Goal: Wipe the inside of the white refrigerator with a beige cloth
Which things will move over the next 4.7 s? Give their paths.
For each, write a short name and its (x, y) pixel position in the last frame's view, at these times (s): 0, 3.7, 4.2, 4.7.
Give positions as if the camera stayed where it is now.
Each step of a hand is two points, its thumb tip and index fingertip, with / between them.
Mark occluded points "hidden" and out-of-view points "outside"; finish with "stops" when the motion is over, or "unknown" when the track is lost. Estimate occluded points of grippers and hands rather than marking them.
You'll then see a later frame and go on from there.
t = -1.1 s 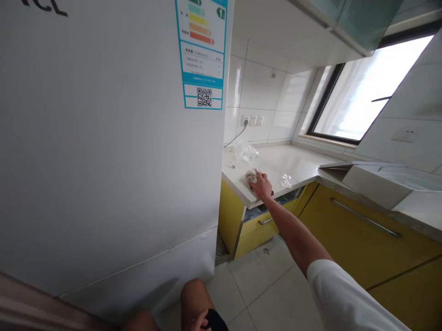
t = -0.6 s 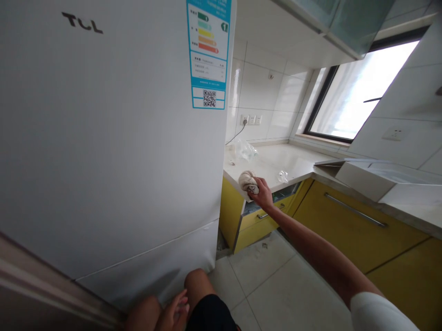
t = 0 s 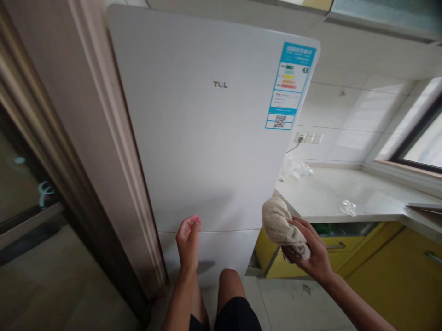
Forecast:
white refrigerator door: (211, 138) (430, 220) (400, 222) (399, 190)

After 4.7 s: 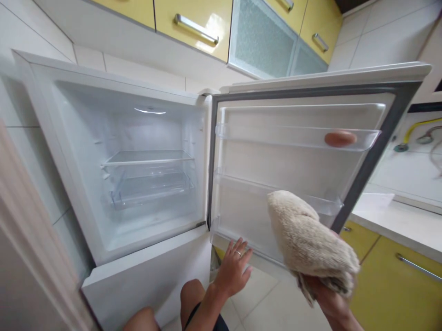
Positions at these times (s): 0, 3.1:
white refrigerator door: (280, 175) (273, 162)
left hand: (252, 269)/(255, 250) (291, 254)/(294, 248)

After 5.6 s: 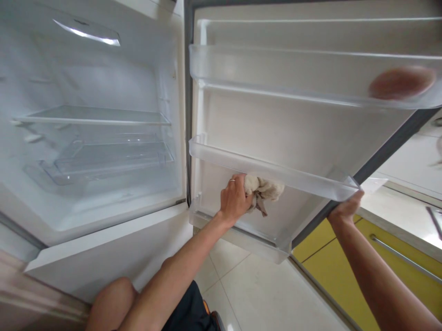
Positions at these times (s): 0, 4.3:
beige cloth: (262, 191) (309, 306)
white refrigerator door: (280, 133) (265, 124)
left hand: (248, 190)/(245, 177) (284, 277)/(295, 282)
right hand: (357, 185)/(345, 189) (370, 190)/(351, 192)

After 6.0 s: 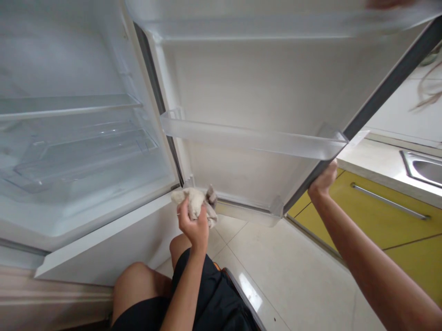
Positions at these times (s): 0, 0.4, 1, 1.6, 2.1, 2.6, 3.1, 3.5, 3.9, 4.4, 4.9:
beige cloth: (196, 203) (237, 222) (280, 221) (255, 192) (205, 192) (204, 192) (232, 196) (255, 205) (263, 204) (251, 203) (228, 199)
left hand: (201, 204)/(190, 198) (243, 227)/(236, 214) (274, 236)/(273, 205) (228, 207)/(236, 202) (219, 219)/(230, 204) (215, 219)/(226, 202) (215, 218)/(225, 201) (214, 218)/(223, 201) (215, 218)/(225, 201) (218, 220)/(229, 203) (220, 220)/(232, 207)
right hand: (329, 165)/(321, 170) (312, 190)/(310, 186) (273, 239)/(289, 206) (258, 200)/(251, 180) (214, 195)/(199, 188) (210, 197)/(198, 193) (234, 202)/(223, 201) (258, 210)/(246, 207) (267, 204)/(253, 203) (254, 199)/(247, 197) (228, 198)/(215, 195)

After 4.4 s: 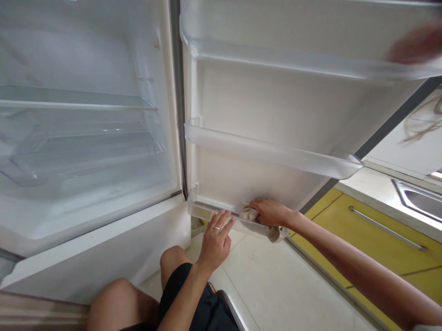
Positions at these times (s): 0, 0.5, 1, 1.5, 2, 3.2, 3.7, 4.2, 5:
beige cloth: (257, 218) (233, 212) (199, 202) (199, 186) (256, 193) (283, 228) (277, 227) (248, 216) (206, 201)
white refrigerator door: (273, 110) (275, 110) (279, 111) (273, 111) (268, 107) (264, 108) (263, 107) (268, 108) (278, 115)
left hand: (222, 233)/(237, 216) (224, 233)/(238, 221) (221, 237)/(237, 225) (222, 235)/(235, 226) (223, 232)/(235, 226) (224, 232)/(236, 226) (221, 234)/(234, 227) (222, 236)/(235, 228) (225, 244)/(232, 219)
right hand: (261, 213)/(253, 210) (233, 210)/(219, 205) (206, 198)/(196, 193) (199, 185)/(195, 184) (259, 194)/(255, 192) (272, 227)/(267, 224) (255, 221)/(256, 216) unknown

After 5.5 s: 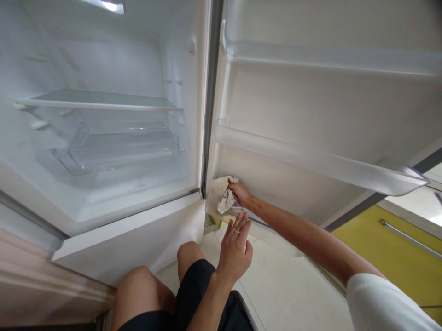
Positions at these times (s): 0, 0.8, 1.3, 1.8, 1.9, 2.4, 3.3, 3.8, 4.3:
beige cloth: (222, 195) (222, 199) (221, 202) (223, 195) (225, 195) (221, 200) (220, 189) (225, 186) (272, 186)

